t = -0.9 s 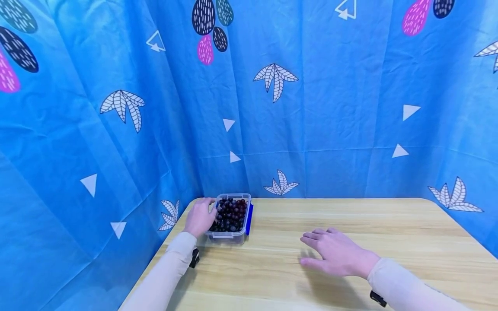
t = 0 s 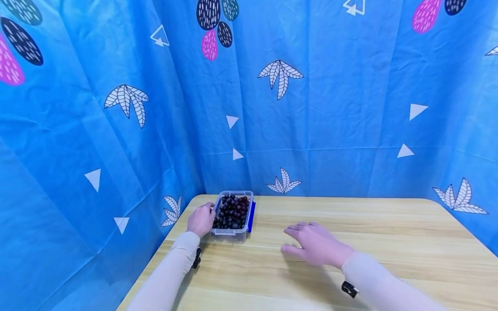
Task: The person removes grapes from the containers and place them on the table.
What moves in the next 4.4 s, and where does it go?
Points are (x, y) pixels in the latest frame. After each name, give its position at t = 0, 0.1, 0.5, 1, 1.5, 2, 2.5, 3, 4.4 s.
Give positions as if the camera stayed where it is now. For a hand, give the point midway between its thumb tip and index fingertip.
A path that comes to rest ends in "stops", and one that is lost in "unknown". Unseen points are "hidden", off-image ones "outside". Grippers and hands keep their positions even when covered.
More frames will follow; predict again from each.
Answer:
clear plastic container with blue clips: (233, 215) (233, 215) (233, 215) (233, 215) (233, 215) (232, 215) (237, 218) (243, 223) (258, 237)
bunch of black grapes: (229, 221) (229, 221) (229, 221) (229, 221) (229, 221) (229, 221) (234, 225) (240, 230) (256, 246)
bunch of red grapes: (243, 206) (243, 206) (243, 206) (243, 206) (243, 206) (243, 205) (248, 208) (253, 213) (269, 225)
left hand: (211, 208) (211, 208) (211, 208) (211, 208) (211, 209) (211, 209) (215, 211) (219, 217) (234, 228)
right hand: (280, 240) (275, 235) (260, 217) (248, 206) (244, 202) (244, 204) (249, 207) (254, 211) (270, 224)

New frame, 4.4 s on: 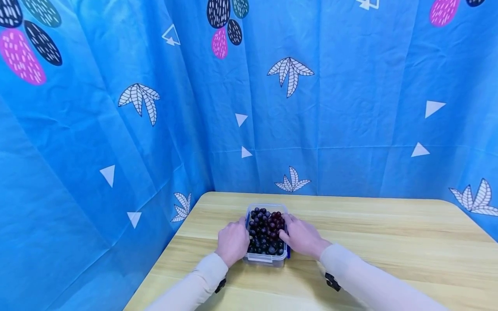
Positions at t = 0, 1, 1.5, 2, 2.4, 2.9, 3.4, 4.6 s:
clear plastic container with blue clips: (266, 235) (271, 239) stops
bunch of black grapes: (265, 244) (270, 249) stops
right hand: (279, 222) (284, 227) (286, 228) (288, 229) (288, 229) (288, 229) (282, 224) (258, 246)

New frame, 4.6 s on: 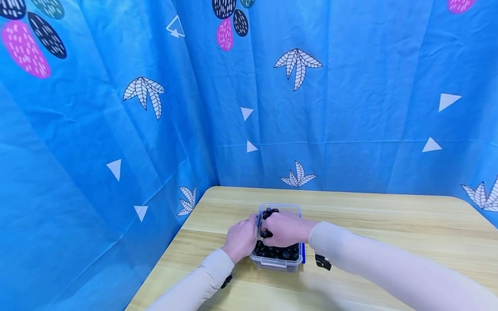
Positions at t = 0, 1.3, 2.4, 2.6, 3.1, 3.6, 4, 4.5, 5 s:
right hand: (264, 242) (265, 251) (264, 248) (265, 247) (267, 246) (268, 243) (271, 239) (272, 237) (272, 233)

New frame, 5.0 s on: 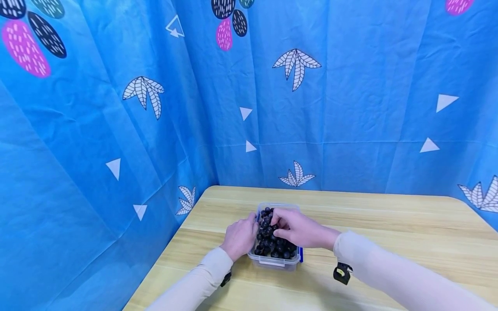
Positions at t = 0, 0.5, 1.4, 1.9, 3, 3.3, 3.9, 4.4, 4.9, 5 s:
bunch of black grapes: (275, 241) (274, 236) (288, 217) (305, 212) (315, 222) (317, 227) (318, 237) (320, 249) (325, 258) (325, 259)
right hand: (270, 232) (271, 223) (292, 204) (308, 201) (317, 213) (319, 220) (319, 234) (325, 252) (324, 262) (322, 262)

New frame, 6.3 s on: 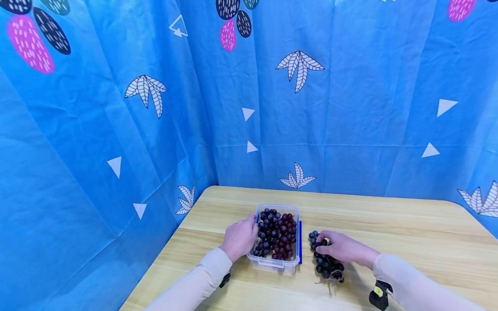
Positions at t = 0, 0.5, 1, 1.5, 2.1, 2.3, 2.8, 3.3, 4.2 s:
bunch of black grapes: (326, 258) (324, 255) (319, 248) (316, 245) stops
right hand: (314, 249) (313, 244) (311, 237) (309, 235) (309, 235) (308, 235) (309, 236) (312, 238) (312, 240)

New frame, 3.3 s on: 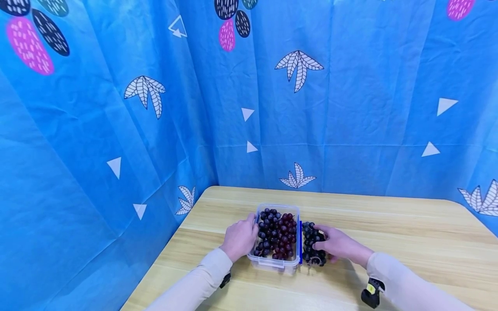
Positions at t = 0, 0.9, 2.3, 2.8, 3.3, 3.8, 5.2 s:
right hand: (312, 238) (312, 240) (289, 218) (279, 218) (275, 217) stops

